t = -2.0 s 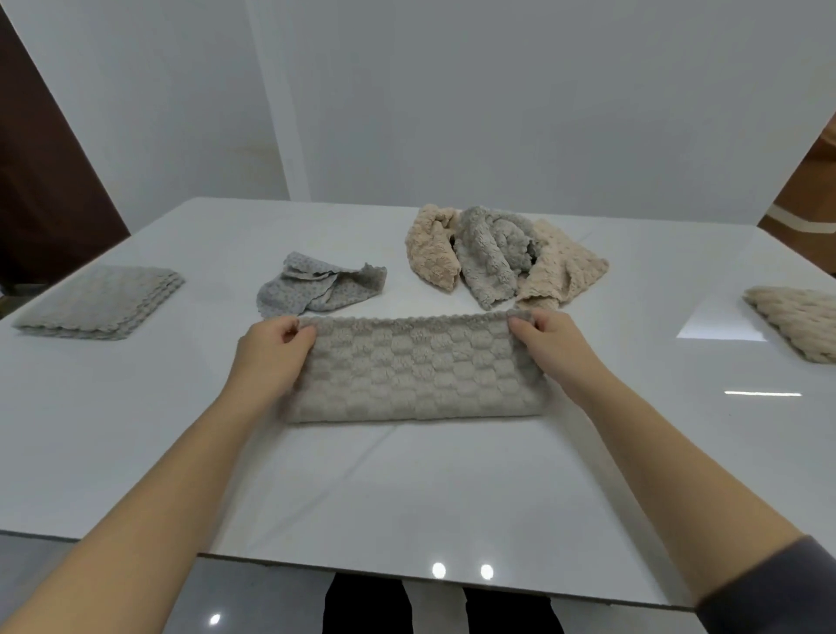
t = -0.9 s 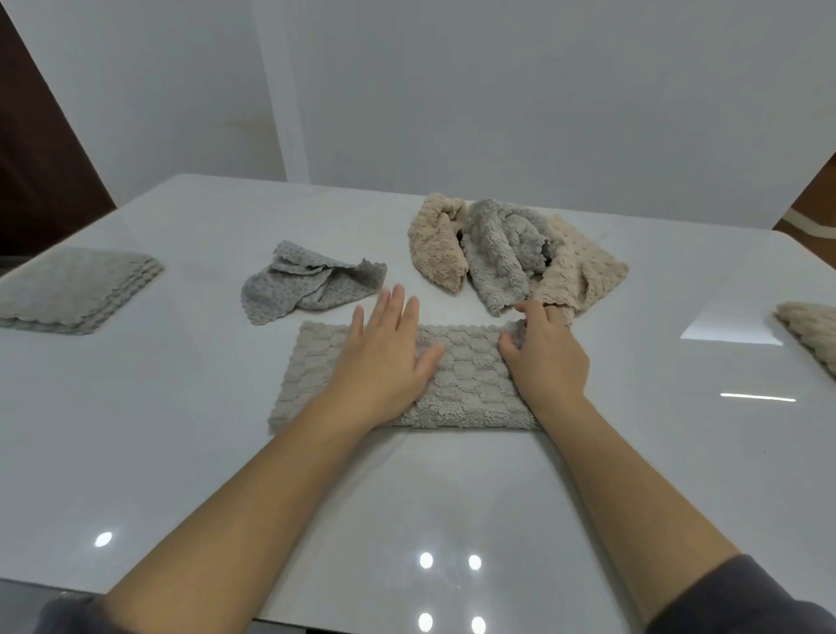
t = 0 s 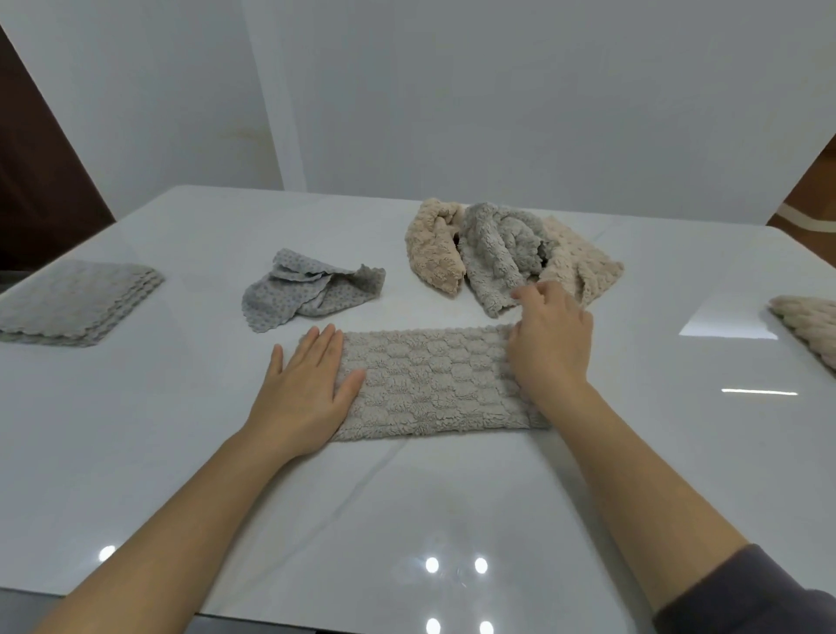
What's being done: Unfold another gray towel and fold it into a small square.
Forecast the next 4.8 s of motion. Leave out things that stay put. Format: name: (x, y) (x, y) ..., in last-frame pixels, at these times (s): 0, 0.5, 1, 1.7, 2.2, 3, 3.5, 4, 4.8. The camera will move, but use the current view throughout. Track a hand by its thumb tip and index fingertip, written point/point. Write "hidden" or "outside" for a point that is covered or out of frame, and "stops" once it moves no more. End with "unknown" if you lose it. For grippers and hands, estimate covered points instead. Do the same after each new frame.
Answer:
gray textured towel: (418, 382) (454, 380) (404, 384) (413, 383) (382, 383) (409, 384) (377, 383) (403, 383) (406, 383)
left hand: (362, 368)/(337, 326) (352, 364)/(336, 325) (348, 365)/(335, 325) (351, 364)/(332, 325) (458, 348)/(442, 301) (341, 361)/(326, 321) (340, 362)/(325, 322) (338, 361)/(325, 325) (296, 360)/(278, 377)
right hand: (529, 324)/(519, 292) (380, 351)/(378, 337) (433, 347)/(434, 327) (470, 356)/(489, 317) (473, 355)/(490, 319) (471, 356)/(490, 317) (383, 350)/(400, 304) (423, 373)/(439, 326) (431, 353)/(455, 308)

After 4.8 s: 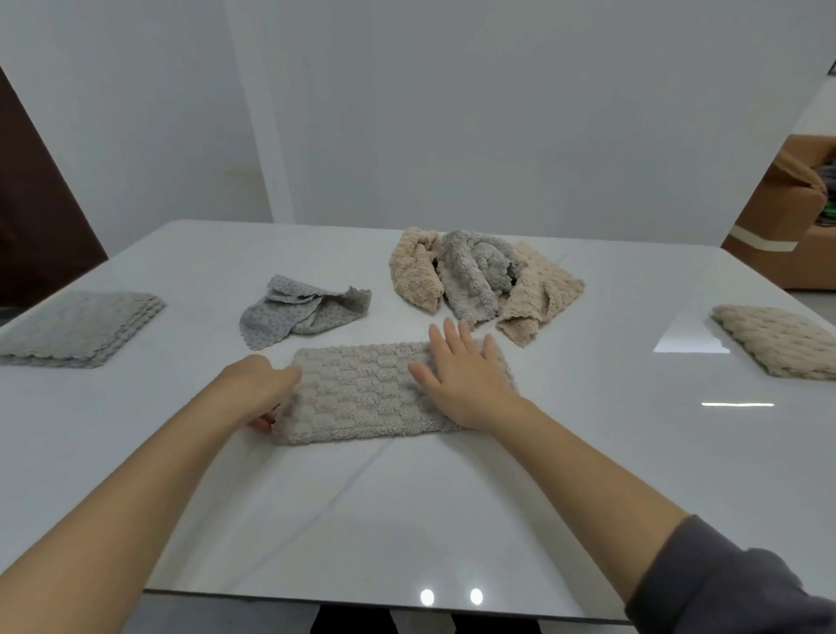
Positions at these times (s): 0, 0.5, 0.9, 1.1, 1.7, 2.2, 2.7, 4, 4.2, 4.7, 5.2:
gray textured towel: (392, 390) (390, 387) (352, 383) (377, 379) (449, 379) (447, 384) (430, 388) (409, 396) (410, 397) (439, 396) (441, 394)
left hand: (292, 372)/(275, 389) (327, 369)/(319, 373) (294, 360)/(293, 361) (342, 296)/(349, 311) (432, 357)/(420, 321) (436, 386)/(424, 341) (406, 342)/(397, 313) (401, 405)/(383, 406) (384, 408)/(363, 404) (422, 379)/(406, 340) (422, 377)/(407, 339)
right hand: (413, 361)/(434, 322) (408, 375)/(421, 337) (353, 379)/(368, 341) (390, 332)/(387, 335) (452, 343)/(434, 349) (471, 359)/(474, 342) (456, 344)/(462, 314) (416, 361)/(426, 336) (417, 361)/(425, 336) (452, 343)/(460, 316) (477, 372)/(467, 360)

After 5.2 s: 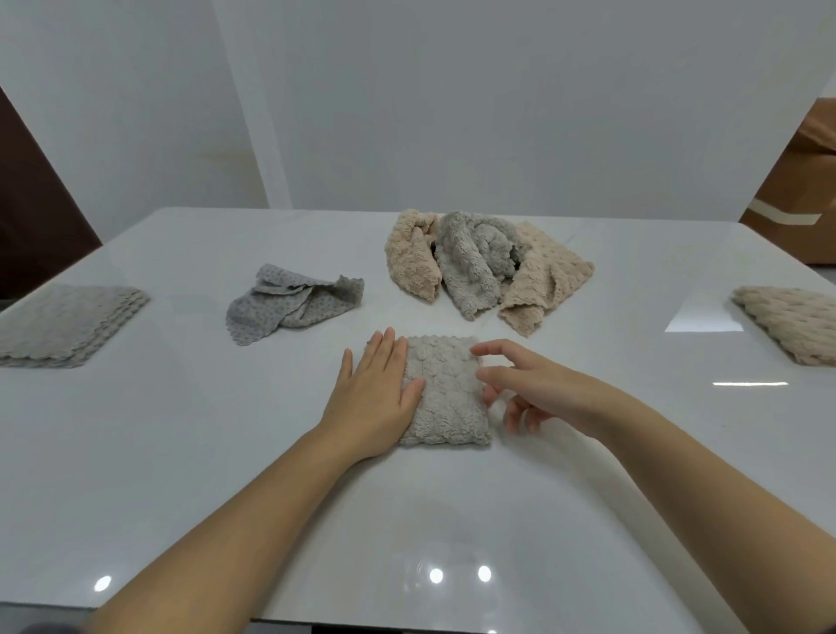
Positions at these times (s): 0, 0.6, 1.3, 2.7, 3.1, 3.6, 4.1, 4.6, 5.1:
gray textured towel: (438, 391) (432, 389) (441, 390) (411, 401) (395, 388) (346, 305) (289, 206) (286, 218) (294, 213)
left hand: (417, 373)/(401, 331) (414, 373)/(402, 332) (416, 373)/(402, 333) (402, 435)/(394, 347) (348, 373)/(342, 395) (339, 298)/(341, 290) (269, 209)/(276, 213) (273, 213)/(273, 210) (281, 214)/(268, 196)
right hand: (475, 368)/(465, 354) (451, 407)/(444, 400) (480, 418)/(483, 418) (433, 358)/(431, 334) (431, 352)/(459, 361) (398, 309)/(403, 331) (333, 221)/(336, 208) (302, 220)/(306, 210) (305, 226)/(316, 211)

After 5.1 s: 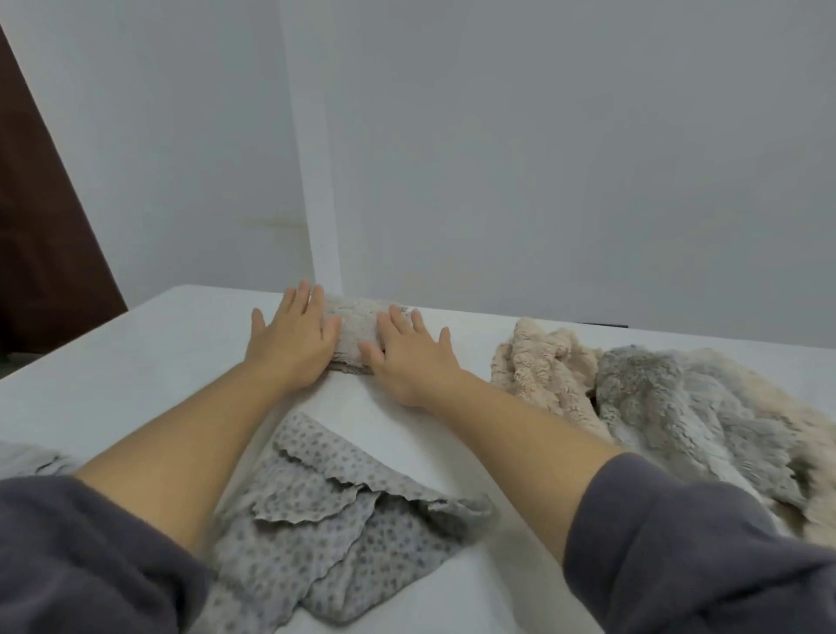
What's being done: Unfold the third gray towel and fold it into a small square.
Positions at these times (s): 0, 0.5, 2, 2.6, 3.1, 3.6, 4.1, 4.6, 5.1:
gray textured towel: (355, 332) (354, 457) stops
gray textured towel: (686, 418) (709, 415) outside outside outside (542, 476) outside outside outside
left hand: (330, 314)/(315, 285) (561, 469)/(552, 417) unknown
right hand: (366, 339)/(382, 311) (647, 449)/(621, 383) unknown

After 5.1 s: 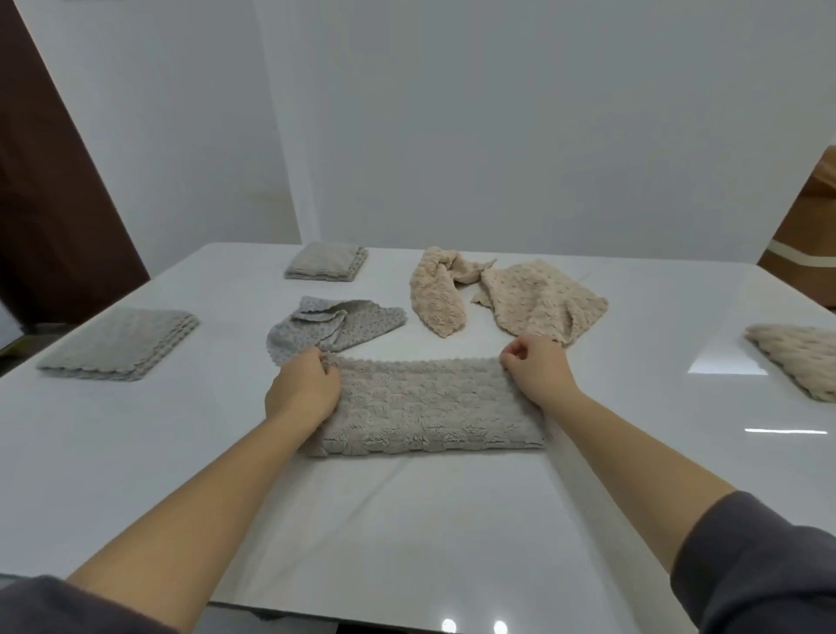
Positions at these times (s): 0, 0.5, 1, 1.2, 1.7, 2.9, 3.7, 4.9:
gray textured towel: (421, 407) (421, 403) (445, 401) (431, 404) (427, 405) (396, 404) (455, 405) (413, 405)
left hand: (325, 363)/(323, 367) (317, 361)/(315, 364) (451, 383)/(438, 344) (419, 390)/(401, 351) (379, 385)/(354, 351) (360, 385)/(348, 351) (447, 358)/(433, 319) (353, 382)/(339, 351)
right hand: (506, 354)/(502, 358) (495, 344)/(498, 343) (494, 346)/(500, 350) (494, 346)/(502, 351) (492, 337)/(503, 344) (409, 386)/(410, 351) (471, 375)/(478, 345) (454, 356)/(465, 322)

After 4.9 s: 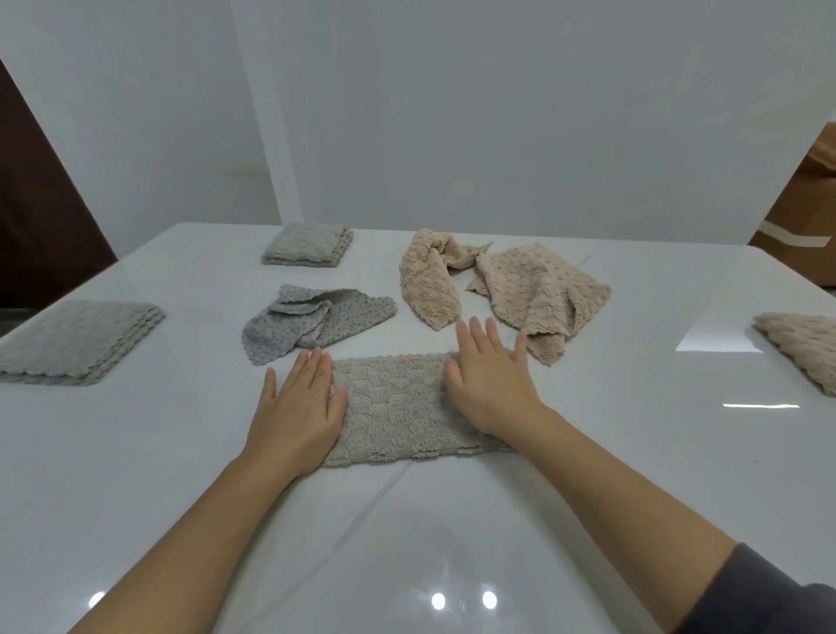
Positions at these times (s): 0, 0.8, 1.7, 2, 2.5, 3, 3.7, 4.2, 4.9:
gray textured towel: (405, 408) (453, 403) (404, 407) (403, 406) (416, 405) (413, 405) (400, 407) (395, 407) (381, 398)
left hand: (338, 383)/(322, 348) (332, 384)/(321, 348) (326, 393)/(312, 350) (277, 405)/(253, 368) (405, 387)/(392, 346) (388, 383)/(374, 344) (320, 364)/(320, 334) (325, 382)/(316, 393) (323, 303)/(335, 321)
right hand: (451, 354)/(462, 315) (366, 376)/(368, 345) (489, 376)/(479, 349) (493, 380)/(490, 352) (427, 387)/(429, 349) (436, 380)/(442, 343) (425, 372)/(431, 330) (410, 386)/(417, 346) (399, 325)/(381, 346)

